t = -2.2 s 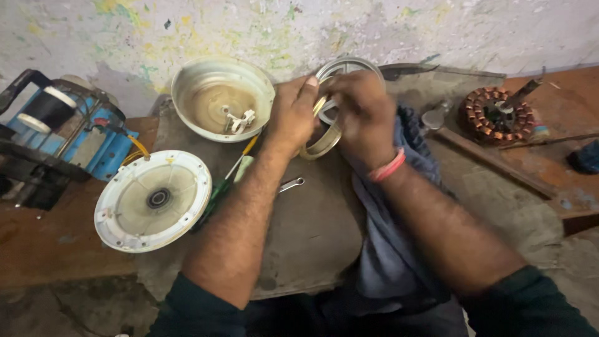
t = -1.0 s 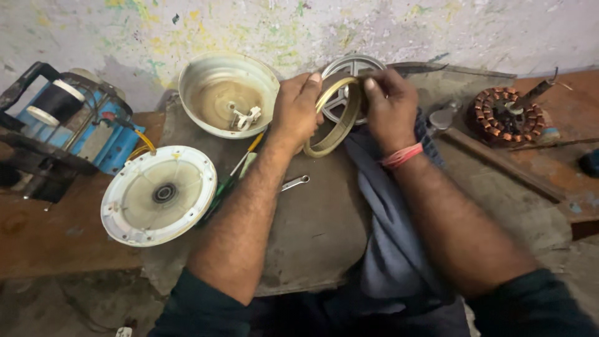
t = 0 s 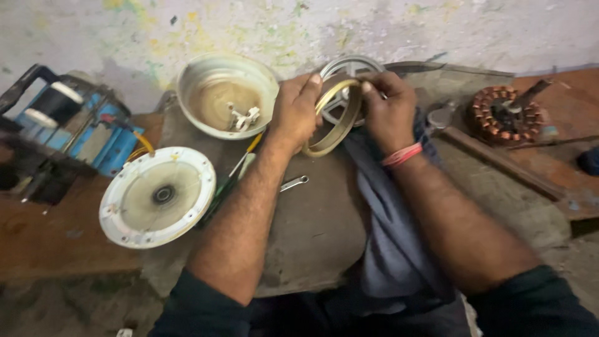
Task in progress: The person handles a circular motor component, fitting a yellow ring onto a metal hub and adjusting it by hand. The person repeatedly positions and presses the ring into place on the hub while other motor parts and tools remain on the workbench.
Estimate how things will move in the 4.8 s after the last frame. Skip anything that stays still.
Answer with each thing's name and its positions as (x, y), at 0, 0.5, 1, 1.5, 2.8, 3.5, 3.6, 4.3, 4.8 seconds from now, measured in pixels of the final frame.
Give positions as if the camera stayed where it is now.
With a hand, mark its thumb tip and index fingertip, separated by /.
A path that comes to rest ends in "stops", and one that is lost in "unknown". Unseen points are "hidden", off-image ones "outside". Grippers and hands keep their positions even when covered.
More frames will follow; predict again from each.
yellow-rimmed metal rotor ring: (333, 117) (333, 115) (320, 126) (332, 120) (332, 117) (321, 118) stops
dark piece of sandpaper: (363, 98) (365, 92) (352, 91) (359, 95) (359, 86) hidden hidden hidden hidden
left hand: (317, 77)/(326, 95) (326, 83)/(325, 101) (327, 97)/(323, 82) (317, 82)/(328, 85) (313, 83)/(327, 85) (312, 79)/(328, 80) (312, 82)/(326, 83) (310, 80)/(325, 83) (316, 78)/(330, 78)
right hand: (360, 80)/(356, 74) (373, 77)/(368, 75) (357, 94)/(353, 87) (364, 87)/(363, 81) (358, 80)/(354, 74) (333, 114)/(331, 106) (340, 103)/(337, 93) (348, 98)/(343, 87) (340, 109)/(334, 98)

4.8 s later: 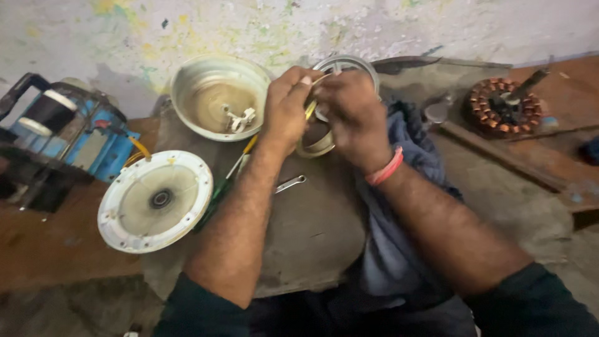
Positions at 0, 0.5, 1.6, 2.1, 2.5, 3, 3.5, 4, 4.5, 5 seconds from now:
yellow-rimmed metal rotor ring: (318, 117) (321, 117) (321, 116) (327, 111) (324, 112) (318, 117) (321, 124) (333, 164) stops
dark piece of sandpaper: hidden hidden (349, 86) (355, 87) (362, 91) (371, 95) (379, 99) (380, 130) (396, 155) (390, 161)
left hand: (310, 74)/(324, 74) (309, 73)/(326, 74) (315, 69)/(317, 66) (309, 72)/(313, 72) (309, 79)/(320, 79) (309, 81)/(320, 80) (293, 80)/(304, 84) (330, 132)/(327, 128) (307, 119)/(303, 110) (279, 199)/(278, 179)
right hand: (334, 106)/(328, 95) (329, 113)/(323, 103) (354, 85)/(353, 77) (358, 84)/(356, 72) (345, 95)/(335, 80) (336, 114)/(319, 99) (388, 70)/(385, 69) (367, 97)/(365, 89) (388, 127)/(389, 115) (382, 138)/(382, 120)

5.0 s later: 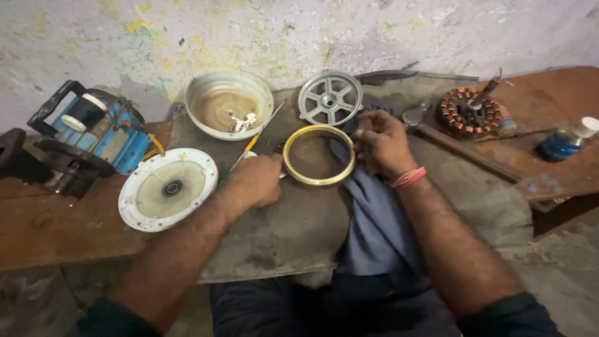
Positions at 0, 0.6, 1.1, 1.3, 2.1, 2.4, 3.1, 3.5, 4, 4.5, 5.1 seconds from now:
small silver wrench: (282, 175) (255, 168) (232, 177) stops
dark piece of sandpaper: (367, 154) (374, 151) (377, 154) (378, 151) (379, 150) (370, 152) (340, 139) hidden hidden hidden hidden
left hand: (272, 184)/(272, 168) (259, 140)/(246, 115) (306, 157)/(290, 148) (293, 153)/(285, 144) (323, 131)/(316, 119) (305, 134)/(311, 125) (302, 138)/(311, 128) (304, 140)/(309, 134) (303, 136)/(310, 130) stops
right hand: (359, 133)/(359, 119) (370, 119)/(363, 113) (371, 125)/(364, 118) (368, 123)/(363, 115) (370, 122)/(364, 117) (359, 132)/(359, 127) (340, 146)/(350, 141) (333, 140)/(345, 139) (333, 135)/(342, 134) (326, 136)/(336, 134) (336, 146)/(346, 142)

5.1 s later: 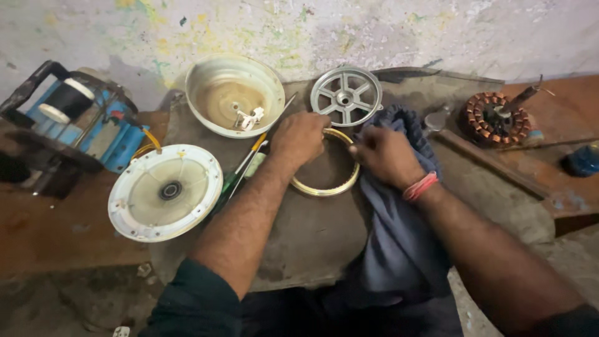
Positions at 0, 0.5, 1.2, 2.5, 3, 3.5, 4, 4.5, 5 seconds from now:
right hand: (352, 149)/(363, 144) (353, 147)/(364, 146) (335, 129)/(345, 129) (346, 144)/(354, 142) (343, 137)/(350, 136) (338, 134)/(348, 133) (343, 136)/(348, 132) (342, 133)/(349, 131) (337, 131)/(344, 128)

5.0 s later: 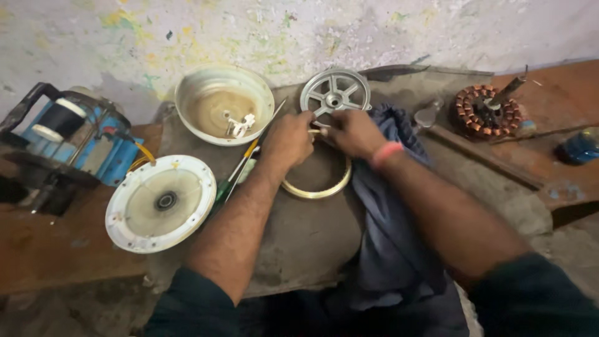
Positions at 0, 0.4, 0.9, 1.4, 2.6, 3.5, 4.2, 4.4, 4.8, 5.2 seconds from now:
left hand: (309, 136)/(312, 121) (313, 137)/(312, 119) (312, 136)/(312, 118) (312, 136)/(313, 117) (298, 125)/(302, 114) (305, 130)/(296, 116) (314, 134)/(312, 126) (328, 132)/(330, 131) (326, 136)/(327, 131) (310, 135)/(314, 130)
right hand: (326, 134)/(334, 130) (339, 137)/(348, 134) (338, 136)/(344, 135) (335, 137)/(341, 136) (333, 145)/(344, 136) stops

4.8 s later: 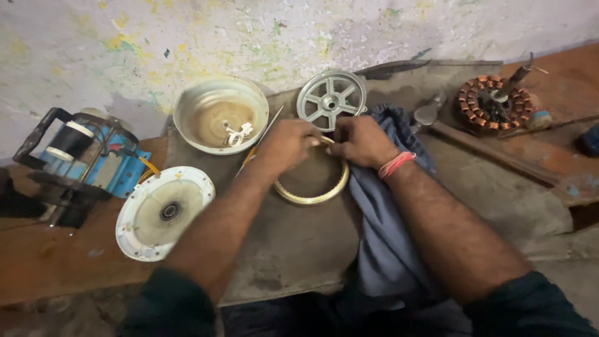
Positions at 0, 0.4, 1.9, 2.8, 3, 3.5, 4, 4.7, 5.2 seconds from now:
left hand: (316, 142)/(317, 137) (301, 142)/(304, 136) (307, 140)/(308, 137) (318, 165)/(317, 129) (315, 159)/(317, 131) (301, 165)/(305, 129) (300, 163)/(297, 128) (305, 159)/(302, 125) (308, 173)/(299, 129)

